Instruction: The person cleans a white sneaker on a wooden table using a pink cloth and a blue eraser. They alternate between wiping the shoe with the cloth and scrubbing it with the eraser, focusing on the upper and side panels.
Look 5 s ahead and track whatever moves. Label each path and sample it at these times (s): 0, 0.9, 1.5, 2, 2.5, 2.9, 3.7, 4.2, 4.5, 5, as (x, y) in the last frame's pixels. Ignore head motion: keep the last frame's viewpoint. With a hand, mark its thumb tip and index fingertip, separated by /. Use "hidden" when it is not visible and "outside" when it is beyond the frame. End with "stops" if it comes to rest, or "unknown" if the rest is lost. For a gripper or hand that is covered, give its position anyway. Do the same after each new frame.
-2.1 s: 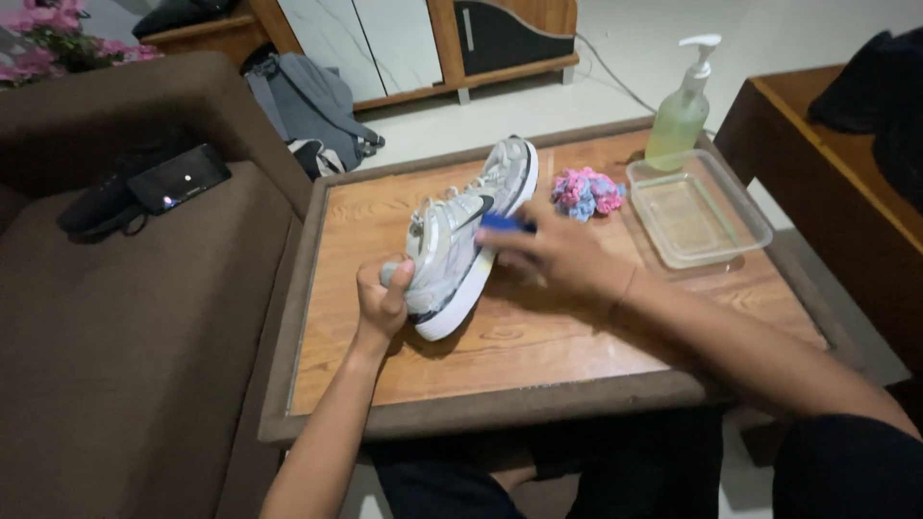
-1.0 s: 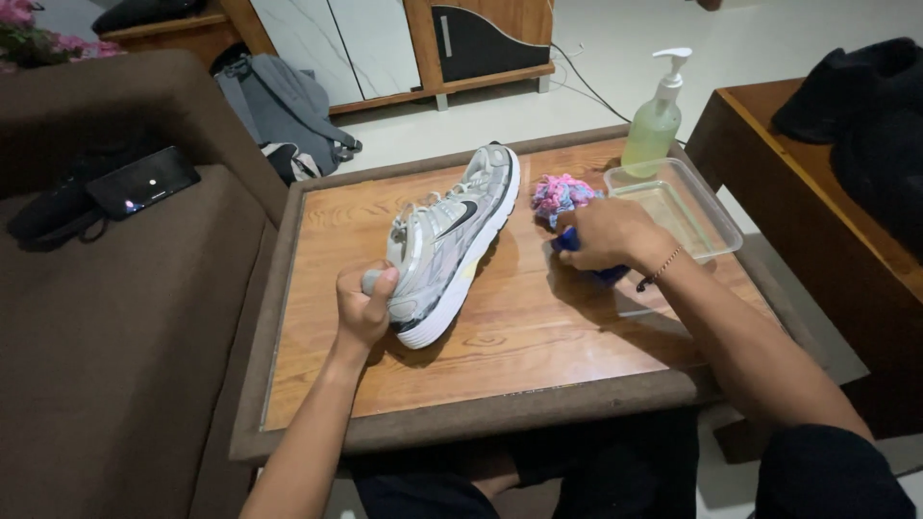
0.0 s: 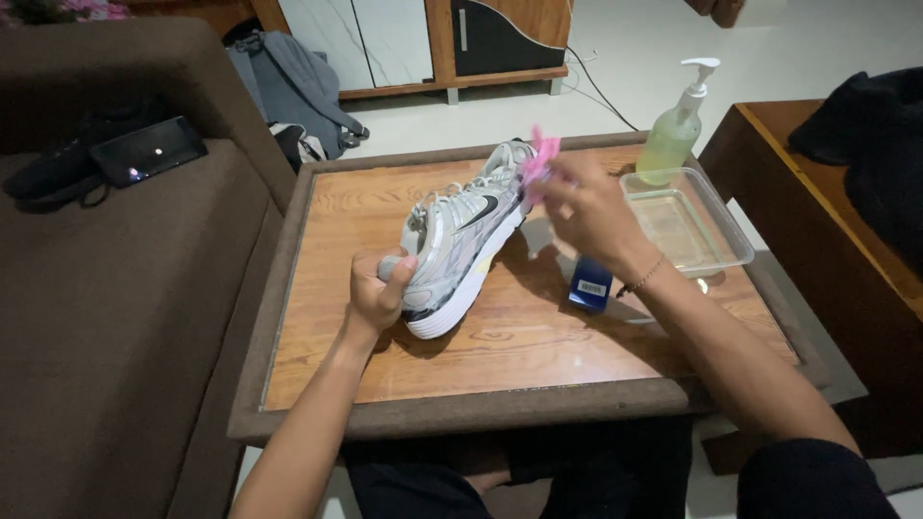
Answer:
pink and blue cloth: (542, 163) (465, 276) (458, 301) (451, 296) (458, 283) (456, 296) (454, 297) (444, 308) (463, 288) (491, 241)
right hand: (546, 198)/(527, 189) (485, 300)/(458, 271) (477, 339)/(450, 313) (460, 326)/(435, 313) (465, 322)/(426, 316) (468, 318)/(448, 295) (450, 323)/(436, 311) (443, 339)/(426, 323) (462, 309)/(446, 295) (476, 265)/(465, 258)

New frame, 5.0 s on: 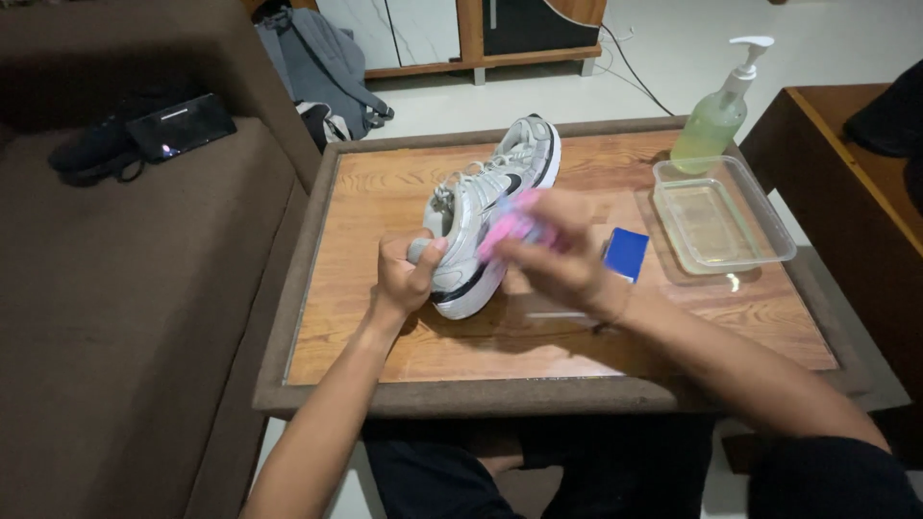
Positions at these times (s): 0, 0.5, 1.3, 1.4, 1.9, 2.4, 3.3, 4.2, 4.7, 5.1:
white and grey sneaker: (487, 212) (484, 213) (501, 215) (502, 213) (488, 223) (489, 224) (490, 224) (505, 217) (493, 221) (506, 218)
pink and blue cloth: (518, 228) (505, 225) (486, 256) (475, 247) (522, 234) (527, 210) (547, 193) (455, 300) (531, 216) (454, 295)
left hand: (444, 237)/(420, 271) (433, 236)/(410, 269) (424, 238)/(410, 270) (425, 237)/(409, 270) (430, 237)/(411, 270) (432, 238)/(413, 272) (432, 237)/(412, 272) (436, 241)/(420, 273) (432, 239)/(419, 270) (443, 243)/(423, 275)
right hand: (501, 251)/(490, 244) (495, 267)/(473, 254) (491, 302)/(479, 292) (477, 299)/(453, 284) (523, 261)/(510, 242) (524, 219)/(514, 199) (542, 221)/(537, 212) (467, 345)/(437, 341) (530, 245)/(510, 237) (461, 331)/(434, 324)

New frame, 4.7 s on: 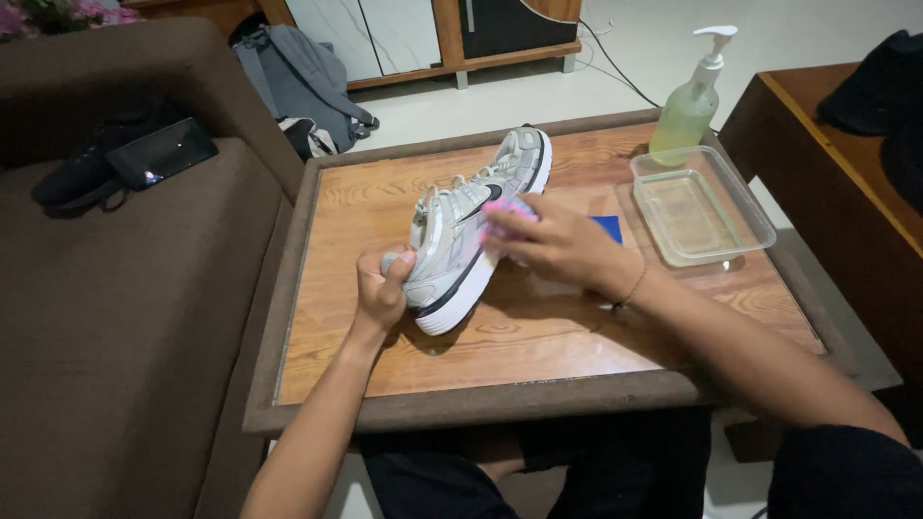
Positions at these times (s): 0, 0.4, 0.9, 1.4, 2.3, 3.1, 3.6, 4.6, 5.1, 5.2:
pink and blue cloth: (506, 221) (432, 306) (463, 294) (531, 214) (509, 240) (541, 187) (525, 181) (496, 268) (530, 211) (509, 244)
right hand: (507, 250)/(487, 243) (440, 341)/(413, 336) (470, 327)/(443, 314) (533, 234)/(513, 222) (506, 256)/(494, 235) (538, 205)/(542, 162) (528, 198)/(518, 172) (492, 291)/(495, 268) (518, 237)/(520, 207) (498, 268)/(495, 235)

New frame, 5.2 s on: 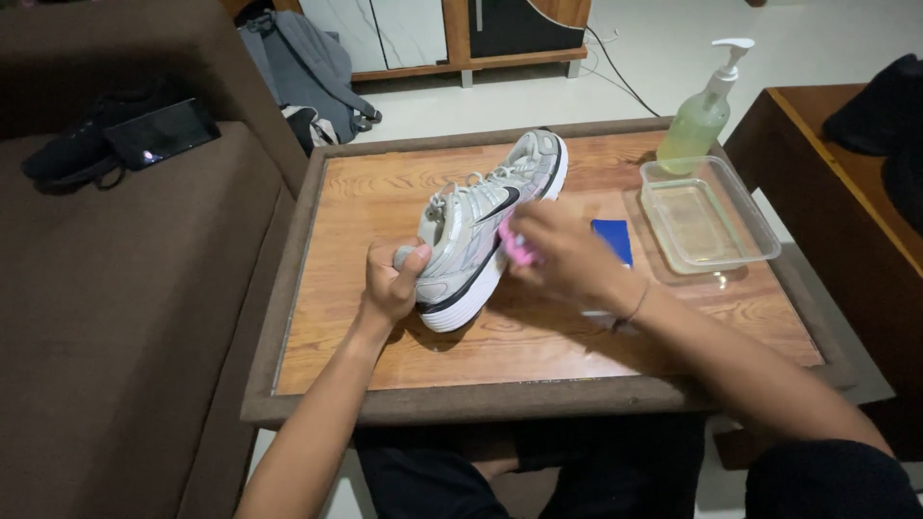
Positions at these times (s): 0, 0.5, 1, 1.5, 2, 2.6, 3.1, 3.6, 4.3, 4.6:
blue block eraser: (613, 247) (613, 247) (613, 247) (613, 247) (613, 247) (735, 158) (744, 183) (725, 140) (509, 263) (503, 274)
pink and blue cloth: (518, 244) (464, 324) (486, 296) (587, 176) (593, 194) (608, 190) stops
right hand: (507, 267)/(507, 234) (474, 359)/(457, 335) (492, 329)/(480, 311) (584, 194)/(584, 175) (602, 199)/(602, 174) (676, 195)/(682, 154) (699, 214)/(690, 182) (657, 172)/(648, 124) (497, 305)/(475, 285) (496, 318)/(466, 295)

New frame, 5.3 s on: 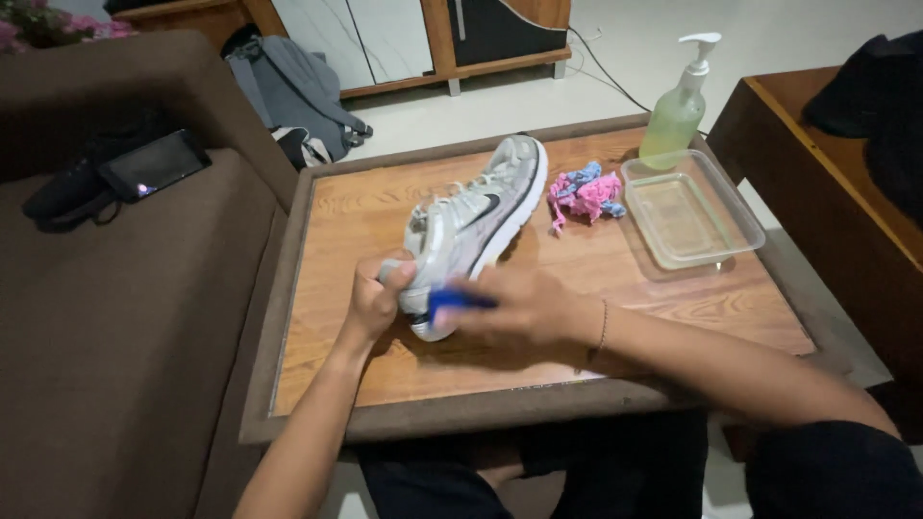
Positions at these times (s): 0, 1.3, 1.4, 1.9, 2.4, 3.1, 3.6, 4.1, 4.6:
white and grey sneaker: (472, 232) (475, 232) (474, 235) (465, 238) (458, 243) stops
blue block eraser: (461, 303) (488, 278) (509, 229) (510, 233) (526, 223) (555, 196) (566, 193) (554, 201) (546, 218)
left hand: (414, 263)/(413, 284) (433, 270)/(424, 284) stops
right hand: (471, 329)/(443, 322) (492, 308)/(468, 297) (513, 265)/(491, 248) (506, 267)/(492, 246) (528, 252)/(511, 231) (556, 214)/(535, 193) (562, 214)/(548, 186) (553, 221)/(537, 196) (544, 237)/(527, 216)

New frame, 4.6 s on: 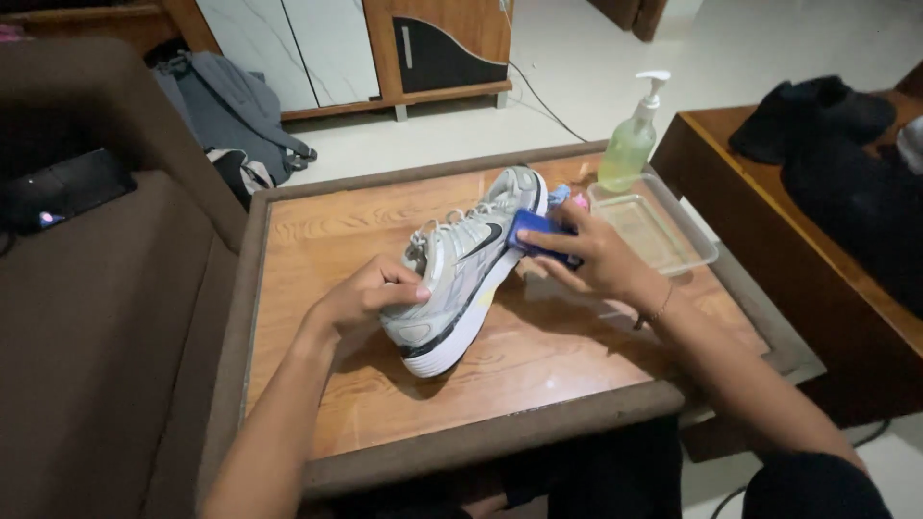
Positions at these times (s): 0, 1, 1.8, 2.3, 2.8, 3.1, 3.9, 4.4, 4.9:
white and grey sneaker: (463, 268) (458, 266) (439, 265) (442, 265) (444, 265) (446, 264) (447, 263) (458, 260) (462, 255)
blue block eraser: (544, 238) (558, 244) (585, 296) stops
pink and blue cloth: (570, 205) (570, 205) (546, 201) (513, 210) (506, 217) (509, 215) (531, 204) (461, 327) (451, 319)
left hand: (432, 297)/(407, 313) (419, 298)/(402, 313) (392, 287)/(385, 302) (394, 289)/(396, 301) (397, 293)/(398, 305) (405, 291)/(389, 308) (403, 293)/(407, 303) stops
right hand: (538, 257)/(521, 236) (554, 264)/(526, 221) (539, 221)/(539, 212) (524, 214)/(507, 198) (507, 229)/(494, 216) (498, 234)/(492, 219) (520, 234)/(515, 225) (453, 363)/(451, 356) (447, 343)/(443, 340)

